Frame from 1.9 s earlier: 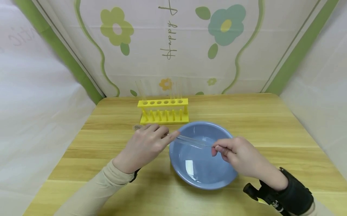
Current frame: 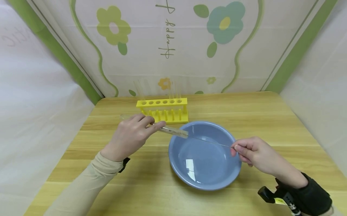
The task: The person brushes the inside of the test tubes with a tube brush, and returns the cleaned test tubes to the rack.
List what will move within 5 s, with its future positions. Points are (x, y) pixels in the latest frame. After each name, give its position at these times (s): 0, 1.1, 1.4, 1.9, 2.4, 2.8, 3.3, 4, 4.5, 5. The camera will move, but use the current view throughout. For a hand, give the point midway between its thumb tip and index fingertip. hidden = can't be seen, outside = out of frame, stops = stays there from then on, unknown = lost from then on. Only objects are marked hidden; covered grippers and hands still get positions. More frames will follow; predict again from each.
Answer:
wire-handled tube brush: (194, 138) (219, 143) (231, 138) (229, 142) (229, 145) (229, 146) (229, 148) (227, 149) stops
clear glass test tube: (154, 126) (151, 127) (153, 129) (161, 129) (148, 87) (150, 82) (153, 85) (155, 91) (156, 95) (156, 96)
left hand: (158, 124) (155, 127) (159, 130) (168, 130) (155, 89) (155, 79) (156, 82) (158, 88) (158, 92) (159, 94)
right hand: (236, 153) (265, 155) (278, 153) (278, 156) (280, 161) (279, 162) (277, 163) (275, 164) stops

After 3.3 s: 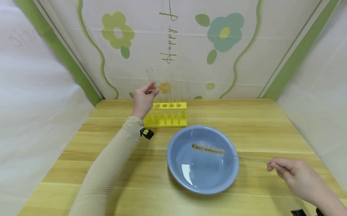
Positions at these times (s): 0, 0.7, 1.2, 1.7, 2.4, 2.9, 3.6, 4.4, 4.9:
wire-handled tube brush: (227, 154) (224, 155) (223, 156) (222, 156) (222, 155) (220, 152) (208, 153) (207, 154) (210, 157)
clear glass test tube: (153, 89) (155, 95) (156, 99) (156, 100) stops
left hand: (157, 85) (158, 91) (159, 96) (159, 98) (158, 99) (155, 100) (167, 94) (173, 97) (173, 89)
right hand: (273, 170) (271, 170) (269, 171) (269, 171) (268, 170) (263, 167) (253, 160) (252, 162) (250, 164)

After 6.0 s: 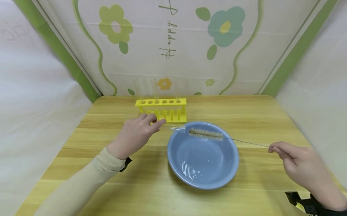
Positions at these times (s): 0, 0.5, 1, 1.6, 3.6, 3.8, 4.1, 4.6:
wire-handled tube brush: (225, 138) (222, 140) (214, 144) (207, 145) hidden (193, 146) (188, 144) (185, 137)
clear glass test tube: (156, 125) (155, 129) (154, 135) (158, 134) (167, 136) (169, 136) (175, 139) (178, 136)
left hand: (161, 127) (161, 132) (161, 134) (164, 134) (174, 137) (176, 138) (182, 139) (187, 136)
right hand: (275, 149) (273, 152) (267, 155) (266, 156) unknown

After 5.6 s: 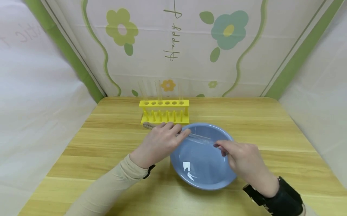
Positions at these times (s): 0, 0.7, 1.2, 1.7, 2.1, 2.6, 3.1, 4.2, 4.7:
wire-handled tube brush: (182, 134) (183, 135) (185, 134) (191, 137) (195, 138) (199, 141) (200, 142) (202, 147) (201, 146)
clear glass test tube: (177, 133) (176, 134) (176, 133) (172, 131) (169, 131) (164, 131) (162, 131) (164, 135) (163, 135)
left hand: (183, 133) (181, 133) (179, 131) (177, 132) (175, 131) (171, 131) (167, 131) (168, 134) (168, 134)
right hand: (220, 147) (220, 152) (224, 152) (231, 154) (238, 157) (242, 159) (244, 160) (249, 157) (247, 158)

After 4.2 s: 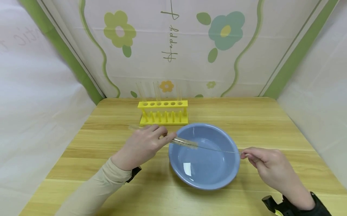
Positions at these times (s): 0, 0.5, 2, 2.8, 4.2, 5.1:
wire-handled tube brush: (201, 147) (200, 146) (184, 155) (181, 147) (190, 146) (195, 147)
clear glass test tube: (163, 136) (162, 136) (178, 153) (174, 147) (165, 138) (156, 135)
left hand: (167, 134) (167, 134) (185, 150) (179, 144) (173, 138) (168, 136)
right hand: (247, 157) (245, 157) (227, 164) (219, 156) (233, 163) (242, 165)

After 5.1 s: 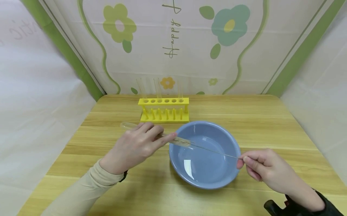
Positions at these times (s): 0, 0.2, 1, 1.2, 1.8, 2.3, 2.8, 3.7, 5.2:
wire-handled tube brush: (196, 146) (197, 147) (201, 148) (200, 149) (200, 149) (198, 150) (198, 149) (185, 155) (179, 142)
clear glass test tube: (156, 134) (156, 135) (153, 135) (153, 135) (156, 139) (155, 138) (156, 138) (176, 150) (170, 140)
left hand: (168, 135) (167, 135) (163, 135) (164, 135) (164, 135) (163, 136) (163, 135) (182, 149) (178, 138)
right hand: (244, 166) (246, 167) (251, 169) (250, 168) (251, 163) (251, 162) (250, 160) (228, 166) (222, 161)

